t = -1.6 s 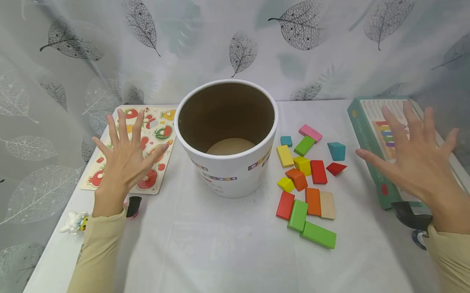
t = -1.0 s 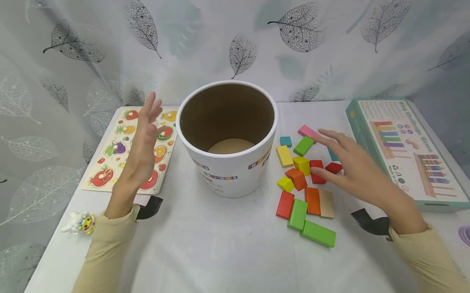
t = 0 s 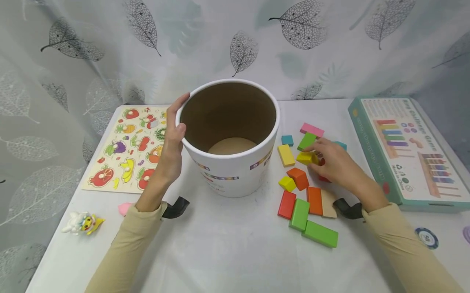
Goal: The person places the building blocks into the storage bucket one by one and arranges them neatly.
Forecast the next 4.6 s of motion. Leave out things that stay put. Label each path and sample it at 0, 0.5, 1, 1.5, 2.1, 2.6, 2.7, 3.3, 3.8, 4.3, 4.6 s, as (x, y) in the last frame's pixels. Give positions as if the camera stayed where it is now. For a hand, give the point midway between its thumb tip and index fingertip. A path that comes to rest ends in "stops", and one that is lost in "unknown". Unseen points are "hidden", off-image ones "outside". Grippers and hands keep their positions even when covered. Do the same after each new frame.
yellow wedge block: (306, 158) (308, 157) (318, 110) (253, 88) (226, 145) hidden hidden hidden hidden hidden hidden
orange wedge block: (298, 177) (298, 177) (298, 177) (298, 177) (298, 177) (298, 177) (298, 177) (299, 178) (301, 169) (313, 158) (323, 116)
right hand: (308, 161) (314, 158) (325, 113) (264, 93) (256, 98) (303, 120) (303, 138) (295, 185) (305, 172) (319, 160) (330, 123)

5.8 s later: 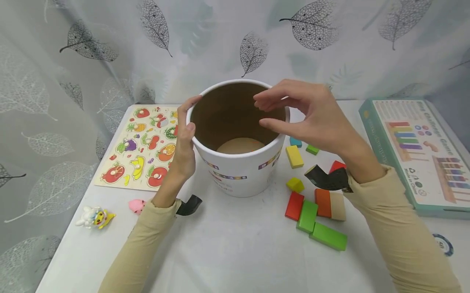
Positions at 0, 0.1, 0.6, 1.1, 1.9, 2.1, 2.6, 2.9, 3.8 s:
small yellow cube: (295, 186) (295, 186) (295, 186) (294, 182) (309, 172) (309, 173) (327, 141) (302, 103) (246, 145)
right hand: (264, 116) (272, 116) (310, 161) (291, 183) (312, 175) (312, 175) (331, 144) (311, 108) (278, 122)

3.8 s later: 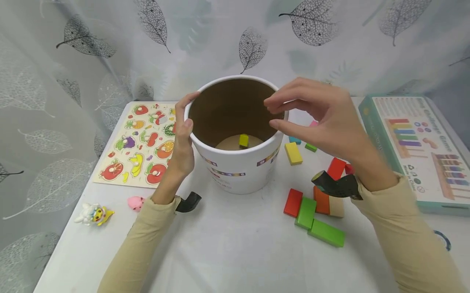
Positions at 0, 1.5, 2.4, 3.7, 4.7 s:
long green block: (327, 233) (325, 202) (336, 151) hidden (252, 141)
green rectangular block: (306, 212) (306, 212) (306, 212) (306, 212) (298, 207)
right hand: (276, 119) (321, 206) (339, 156) (269, 112) (295, 210)

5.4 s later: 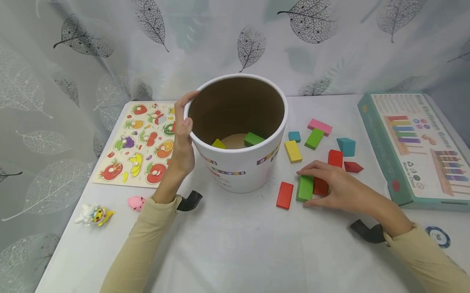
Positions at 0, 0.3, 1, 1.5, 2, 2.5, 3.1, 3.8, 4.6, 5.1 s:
green rectangular block: (305, 188) (307, 175) (285, 99) hidden hidden hidden hidden hidden hidden hidden
flat red rectangular block: (285, 195) (285, 195) (285, 195) (285, 195) (285, 195) (283, 196) (288, 197) (314, 153) (254, 94) (230, 147)
right hand: (303, 191) (307, 177) (293, 101) (268, 110) (280, 141) (287, 197) (288, 201) (315, 158) (259, 97) (262, 98)

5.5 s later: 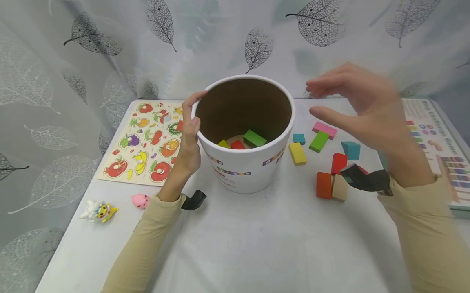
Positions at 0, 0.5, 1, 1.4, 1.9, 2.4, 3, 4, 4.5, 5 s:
orange rectangular block: (324, 185) (324, 185) (327, 186) (314, 185) (316, 175) (318, 101) (259, 96) hidden hidden hidden
right hand: (314, 102) (326, 164) (322, 191) (311, 189) (316, 178) (319, 107) (265, 102) (308, 114) (299, 154) (295, 159)

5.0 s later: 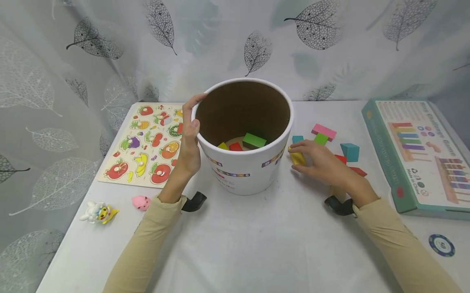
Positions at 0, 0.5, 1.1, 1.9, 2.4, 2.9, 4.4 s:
yellow rectangular block: (297, 158) (293, 157) (294, 162) (313, 92) (256, 99) (263, 102) hidden
natural wood block: (339, 193) (339, 193) (339, 193) (339, 193) (339, 193) (339, 193) (322, 191)
right hand: (294, 161) (299, 160) (293, 163) (317, 97) (259, 101) (267, 104) (326, 190)

